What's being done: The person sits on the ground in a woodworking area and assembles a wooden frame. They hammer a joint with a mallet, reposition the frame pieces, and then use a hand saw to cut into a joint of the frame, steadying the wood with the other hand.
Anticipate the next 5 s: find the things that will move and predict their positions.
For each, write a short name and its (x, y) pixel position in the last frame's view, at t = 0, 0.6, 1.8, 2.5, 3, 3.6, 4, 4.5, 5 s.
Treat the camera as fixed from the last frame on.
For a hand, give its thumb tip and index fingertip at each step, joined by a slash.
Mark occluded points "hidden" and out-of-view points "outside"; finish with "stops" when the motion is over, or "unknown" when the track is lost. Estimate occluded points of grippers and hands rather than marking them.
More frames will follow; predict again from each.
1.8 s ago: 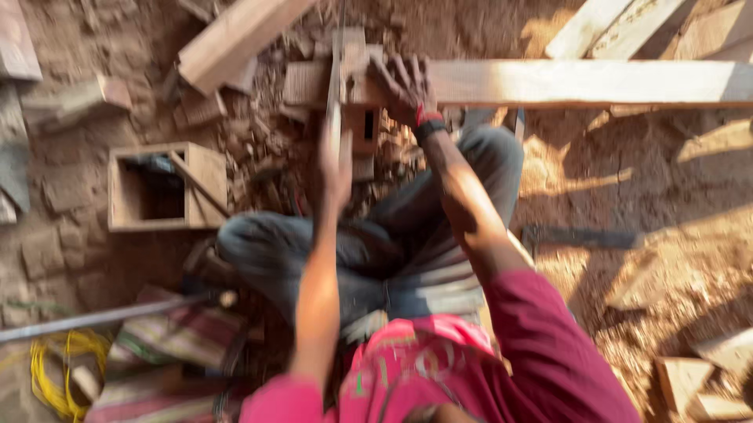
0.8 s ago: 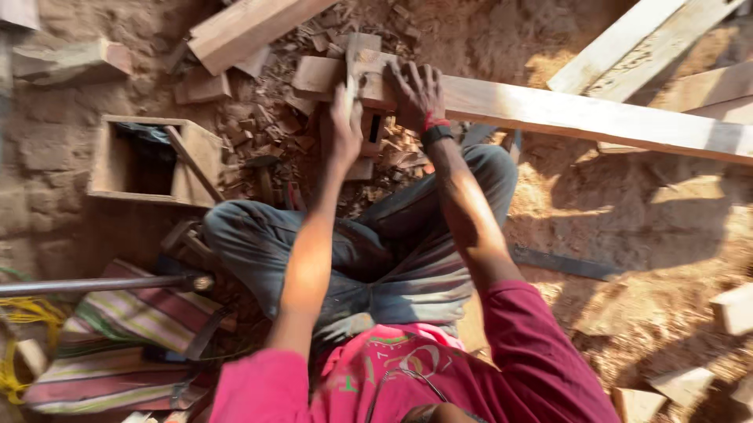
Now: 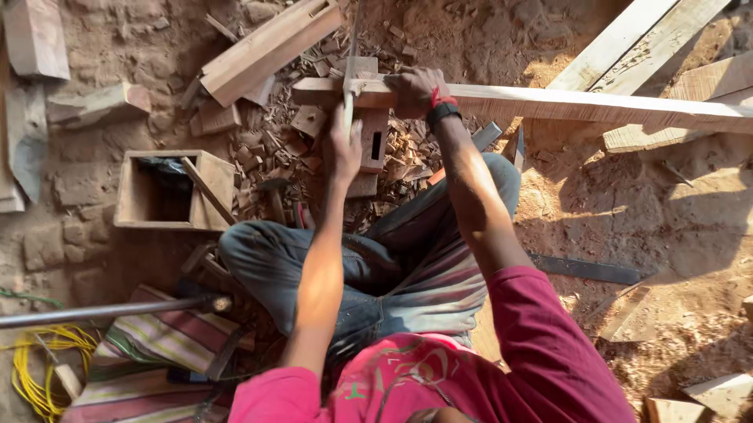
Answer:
hand saw with pale wooden handle: (352, 65) (351, 51) (335, 190) (336, 209) (350, 158) (353, 125) (347, 159) (336, 210) (347, 163)
long pale wooden plank: (535, 103) (533, 93) (549, 121) (535, 130) (541, 133) (539, 136) (540, 135) (529, 138) (533, 135)
left hand: (361, 106)/(344, 82) (363, 98)/(349, 78) (339, 271)/(323, 249) (338, 308)/(322, 286) (355, 222)/(346, 201) (362, 159)/(354, 138) (349, 207)/(338, 188) (335, 313)/(321, 293) (352, 222)/(345, 198)
right hand: (400, 99)/(395, 84) (395, 93)/(396, 79) (385, 89)/(396, 67) (391, 101)/(410, 95) (393, 102)/(414, 93) (391, 102)/(412, 104) (390, 100)/(410, 100) (394, 105)/(411, 106) (399, 95)/(414, 91)

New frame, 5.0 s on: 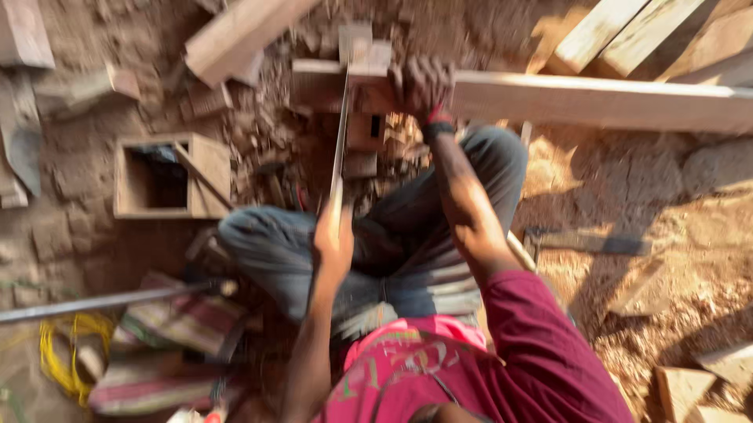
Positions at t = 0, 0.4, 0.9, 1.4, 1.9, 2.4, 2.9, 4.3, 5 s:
hand saw with pale wooden handle: (341, 141) (344, 112) (336, 195) (339, 166) (348, 69) (301, 151) (262, 169) (329, 139) (338, 105)
long pale wooden plank: (541, 100) (545, 98) (542, 100) (548, 100) (549, 97) (575, 100) (581, 86) (561, 92) (553, 93)
left hand: (349, 203)/(342, 178) (352, 150)/(337, 131) (341, 296)/(329, 277) (343, 245)/(334, 223) (358, 117)/(347, 97) (319, 251)/(299, 238) (304, 265)/(281, 253) (337, 223)/(325, 197) (347, 171)/(333, 155)
right hand: (394, 63)/(412, 58) (391, 65)/(406, 66) (394, 63)/(408, 64) (395, 64)/(408, 67) (393, 62)/(407, 64) (387, 85)/(400, 47) (425, 84)/(397, 22) (360, 115)/(354, 48) (365, 117)/(351, 49)

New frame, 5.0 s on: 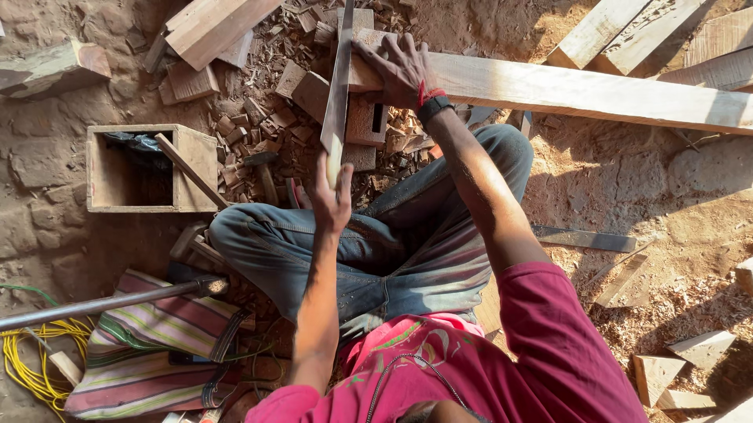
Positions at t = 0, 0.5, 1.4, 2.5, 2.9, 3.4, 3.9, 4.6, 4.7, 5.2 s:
hand saw with pale wooden handle: (338, 94) (338, 116) (342, 49) (328, 161) (340, 48) (337, 71) (329, 145) (328, 157) (328, 147) (337, 111)
long pale wooden plank: (555, 90) (551, 90) (551, 90) (544, 89) (551, 89) (548, 90) (539, 90) (541, 90) (540, 88) (549, 90)
left hand: (347, 165)/(331, 147) (348, 191)/(331, 175) (354, 95)/(336, 78) (341, 253)/(330, 239) (353, 102)/(334, 78) (348, 137)/(329, 118) (340, 243)/(325, 229) (342, 250)/(330, 235) (340, 240)/(331, 230) (349, 187)/(333, 170)

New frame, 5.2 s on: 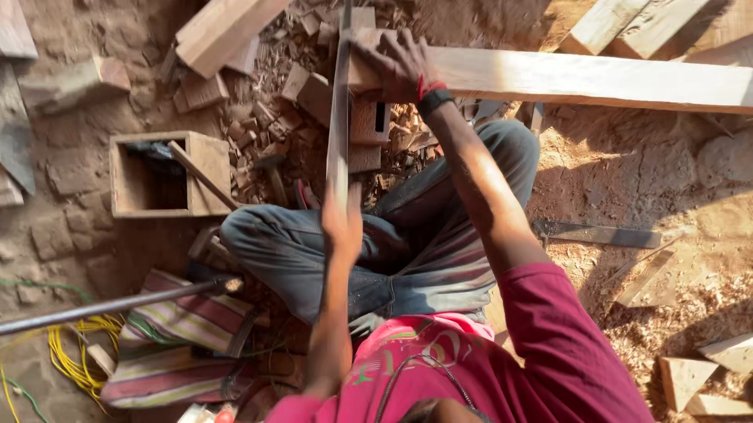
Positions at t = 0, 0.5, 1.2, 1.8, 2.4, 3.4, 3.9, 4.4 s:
hand saw with pale wooden handle: (340, 112) (342, 33) (343, 41) (336, 140) (330, 208) (319, 214) (343, 41) (325, 201)
left hand: (355, 188)/(339, 171) (356, 89)/(342, 73) (355, 97)/(343, 80) (346, 225)/(335, 211) (340, 312)/(329, 301) (327, 345)/(300, 312) (354, 91)/(336, 62) (336, 306)/(310, 284)

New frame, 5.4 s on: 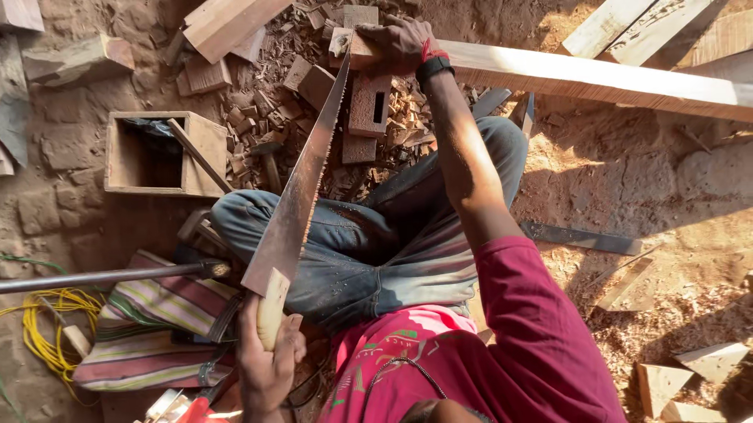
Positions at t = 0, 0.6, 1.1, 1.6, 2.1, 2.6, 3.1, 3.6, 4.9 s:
hand saw with pale wooden handle: (299, 200) (276, 231) (276, 179) (288, 176) (330, 163) (347, 69) (327, 197) (343, 73) (273, 177)
long pale wooden plank: (555, 74) (554, 73) (572, 93) (565, 115) (568, 88) (570, 83) (558, 81) (570, 80) (572, 109)
left hand: (296, 322)/(270, 293) (264, 379)/(240, 353) (292, 293)/(263, 266) (305, 284)/(277, 257) (332, 260)/(308, 235) (359, 121)/(340, 96) (329, 316)/(308, 298) (354, 125)/(335, 101) (300, 280)/(271, 255)
right hand: (356, 86)/(350, 20) (357, 78)/(354, 24) (390, 85)/(401, 30) (387, 106)/(410, 65) (399, 86)/(392, 21) (395, 84)/(385, 22) (399, 79)/(386, 26) (393, 86)/(383, 20) (403, 95)/(413, 58)

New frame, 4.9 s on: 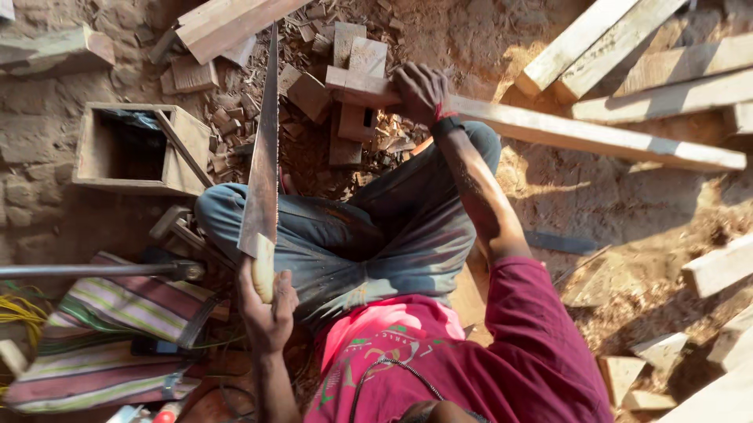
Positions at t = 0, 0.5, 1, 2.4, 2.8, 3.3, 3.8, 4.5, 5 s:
hand saw with pale wooden handle: (264, 170) (273, 165) (318, 132) (330, 105) (328, 96) (335, 75) (336, 88) (331, 111) (323, 146)
long pale wooden plank: (532, 126) (525, 121) (528, 127) (515, 128) (516, 126) (516, 128) (516, 127) (515, 127) (511, 129)
left hand: (286, 274)/(257, 249) (293, 266)/(265, 239) (316, 226)/(297, 201) (330, 167)/(318, 157) (328, 161)/(311, 145) (340, 126)/(328, 116) (338, 145)/(328, 129) (332, 176)/(319, 156) (322, 224)/(318, 222)
right hand: (385, 108)/(396, 76) (394, 91)/(390, 65) (344, 104)/(360, 39) (347, 113)/(354, 55) (346, 111)/(355, 52) (347, 108)/(354, 51) (343, 110)/(353, 48) (344, 110)/(356, 51) (352, 104)/(353, 57)

